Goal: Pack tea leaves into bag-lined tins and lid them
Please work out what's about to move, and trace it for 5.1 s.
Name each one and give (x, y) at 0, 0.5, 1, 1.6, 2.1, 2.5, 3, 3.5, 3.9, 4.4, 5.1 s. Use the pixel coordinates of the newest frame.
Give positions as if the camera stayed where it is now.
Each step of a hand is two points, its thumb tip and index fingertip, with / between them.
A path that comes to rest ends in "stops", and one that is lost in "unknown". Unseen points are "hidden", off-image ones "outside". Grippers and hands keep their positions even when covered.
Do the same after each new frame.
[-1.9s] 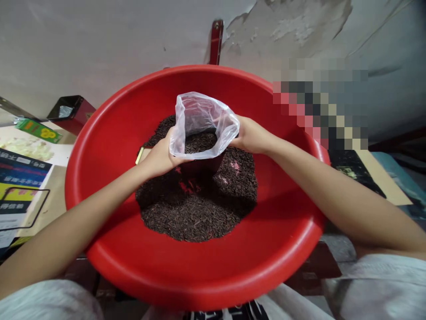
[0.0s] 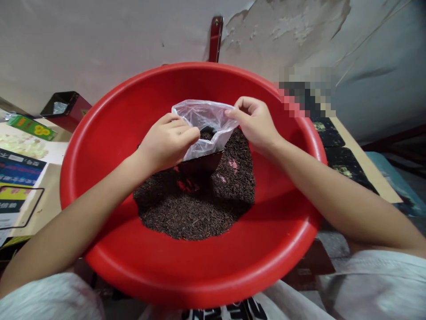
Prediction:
clear plastic liner bag: (205, 127) (205, 128) (207, 129) (196, 128) (194, 130) (196, 130) (195, 129) (201, 132) (199, 129) stops
left hand: (195, 140)/(195, 145) (215, 193)/(210, 192) (192, 138)/(183, 110) (158, 137)/(168, 120) (229, 208)/(215, 182) (237, 214)/(222, 201) (231, 188)/(227, 195) (208, 107)/(205, 114) (204, 151)/(194, 143) (209, 144)/(204, 146) (204, 147)/(212, 146)
right hand: (222, 111)/(230, 118) (229, 112)/(233, 120) (235, 95)/(215, 105) (234, 104)/(233, 105) (237, 107)/(235, 106) (232, 117)/(229, 117) (230, 117)/(228, 119) (233, 118)/(231, 117) (227, 123)/(226, 125) (223, 130)/(222, 132) (223, 129)/(221, 130)

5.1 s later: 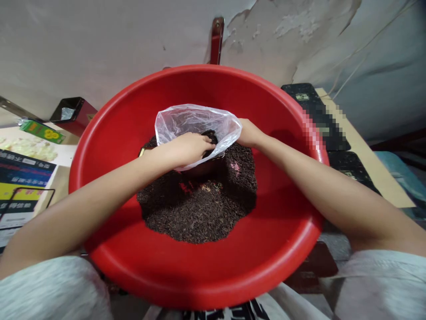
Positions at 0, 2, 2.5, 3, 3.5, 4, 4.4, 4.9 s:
clear plastic liner bag: (198, 132) hidden (197, 132) (196, 133) (195, 135) (195, 140) (201, 139) (196, 144)
left hand: (205, 152)/(214, 149) (215, 110)/(213, 120) (192, 149)/(200, 147) (200, 150)/(199, 149) (160, 150)/(164, 124) unknown

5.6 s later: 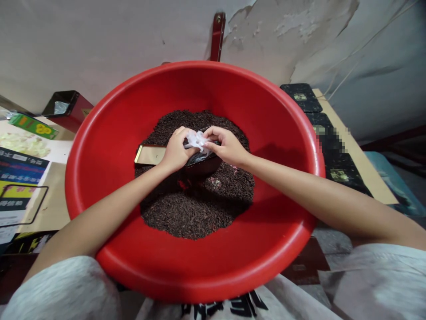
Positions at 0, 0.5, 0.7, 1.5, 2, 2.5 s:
clear plastic liner bag: (196, 143) (199, 147) (202, 149) (201, 150) (200, 147) (201, 144)
left hand: (201, 144)/(196, 136) (203, 151)/(200, 142) (207, 156)/(206, 137) (207, 164)/(206, 144) (205, 157)/(203, 139) (197, 143)/(198, 123)
right hand: (200, 146)/(203, 141) (201, 143)/(200, 142) (206, 138)/(205, 135) (203, 150)/(202, 141) (202, 166)/(202, 144) (208, 153)/(210, 143)

